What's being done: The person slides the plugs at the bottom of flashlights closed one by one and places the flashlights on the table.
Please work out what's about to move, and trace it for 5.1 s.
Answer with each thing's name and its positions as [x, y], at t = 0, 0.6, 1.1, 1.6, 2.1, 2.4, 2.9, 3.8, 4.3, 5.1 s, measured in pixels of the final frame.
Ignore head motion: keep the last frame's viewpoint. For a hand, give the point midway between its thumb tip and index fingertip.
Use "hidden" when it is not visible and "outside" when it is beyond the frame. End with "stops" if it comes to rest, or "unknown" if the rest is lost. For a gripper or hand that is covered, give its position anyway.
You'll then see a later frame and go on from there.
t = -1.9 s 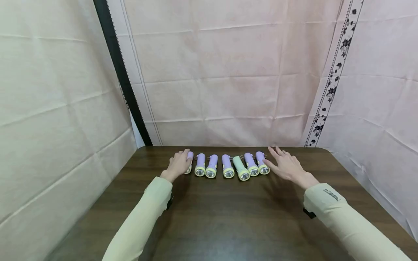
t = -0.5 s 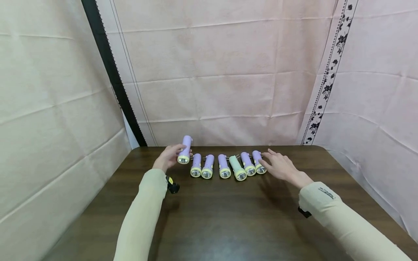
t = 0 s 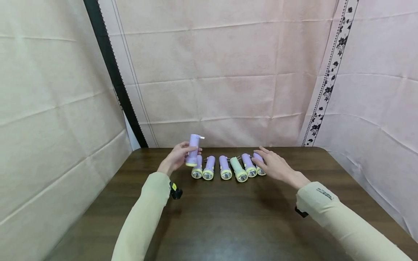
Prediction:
purple flashlight with yellow rim: [193, 150] [206, 159] [211, 167] [212, 168] [214, 167] [214, 167] [215, 169] [214, 172] [194, 191] [195, 193]
left hand: [194, 146] [207, 158] [212, 165] [215, 164] [217, 165] [217, 165] [218, 166] [217, 167] [197, 180] [197, 184]
right hand: [252, 155] [236, 158] [225, 164] [223, 166] [226, 166] [226, 166] [226, 166] [225, 165] [227, 162] [232, 163]

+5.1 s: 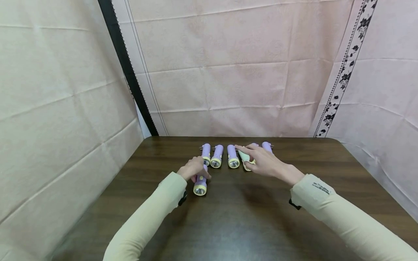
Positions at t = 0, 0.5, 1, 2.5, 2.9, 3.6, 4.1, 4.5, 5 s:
purple flashlight with yellow rim: [206, 154] [206, 154] hidden [211, 149] [218, 151] [223, 154] [225, 154] [224, 155] [219, 160]
left hand: [204, 173] [204, 156] [208, 149] [217, 147] [224, 151] [229, 153] [230, 155] [230, 155] [224, 155]

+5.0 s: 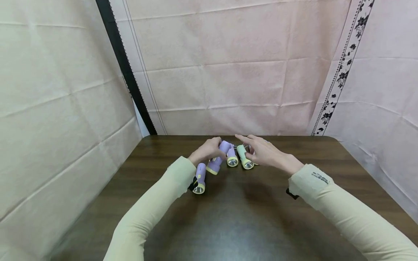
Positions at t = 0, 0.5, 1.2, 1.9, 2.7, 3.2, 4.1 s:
purple flashlight with yellow rim: [218, 158] [216, 176] stops
purple flashlight with yellow rim: [214, 156] [214, 156] [214, 156] [214, 156] [222, 142] [222, 139] [228, 147]
left hand: [223, 154] [218, 160] [218, 166] [218, 146] [218, 143] [220, 136] [228, 148]
right hand: [239, 144] [241, 150] [245, 152] [250, 155] [251, 159] [244, 147] [241, 150]

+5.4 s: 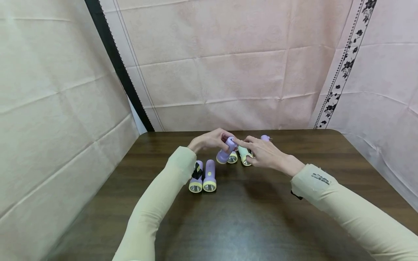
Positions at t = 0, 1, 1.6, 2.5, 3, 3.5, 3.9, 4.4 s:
purple flashlight with yellow rim: [227, 150] [220, 174] [221, 178] stops
purple flashlight with yellow rim: [233, 157] [233, 157] [233, 157] [233, 157] [226, 152] [221, 138] [223, 142] [225, 142]
left hand: [232, 148] [224, 158] [225, 163] [228, 147] [229, 147] [224, 136] [227, 139] [229, 141]
right hand: [239, 148] [239, 143] [241, 148] [251, 151] [253, 152] [247, 139] [243, 141] [242, 141]

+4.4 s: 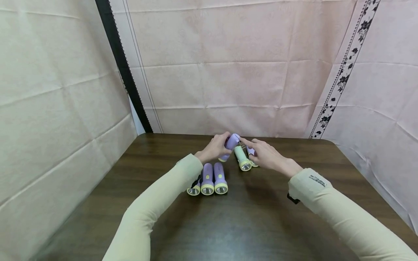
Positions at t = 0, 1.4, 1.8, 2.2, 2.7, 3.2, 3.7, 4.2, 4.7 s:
purple flashlight with yellow rim: [229, 147] [233, 165] [235, 179] [237, 182] stops
mint green flashlight: [242, 159] [242, 159] [242, 159] [242, 159] [242, 159] [243, 161] [244, 154] [243, 138] [240, 144]
left hand: [230, 145] [235, 149] [236, 166] [237, 171] [242, 164] [242, 153] [245, 148] [247, 135] [243, 142]
right hand: [244, 146] [245, 145] [248, 150] [250, 151] [255, 153] [262, 156] [266, 158] [264, 144] [256, 143]

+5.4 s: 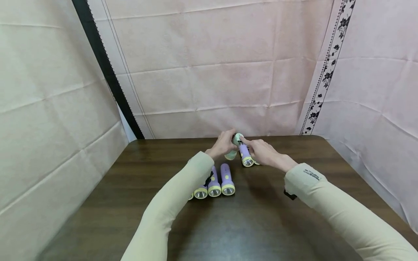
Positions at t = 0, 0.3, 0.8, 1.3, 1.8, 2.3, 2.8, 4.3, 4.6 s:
mint green flashlight: [234, 146] [234, 146] [233, 148] [237, 168] [241, 181] [242, 182] [240, 179] stops
purple flashlight with yellow rim: [246, 155] [246, 155] [246, 155] [246, 155] [246, 155] [246, 155] [247, 155] [229, 142] [229, 143]
left hand: [237, 144] [238, 144] [238, 143] [242, 149] [243, 165] [244, 166] [245, 147] [229, 142] [228, 143]
right hand: [244, 143] [245, 142] [247, 140] [248, 141] [250, 143] [254, 145] [261, 148] [267, 143] [263, 145]

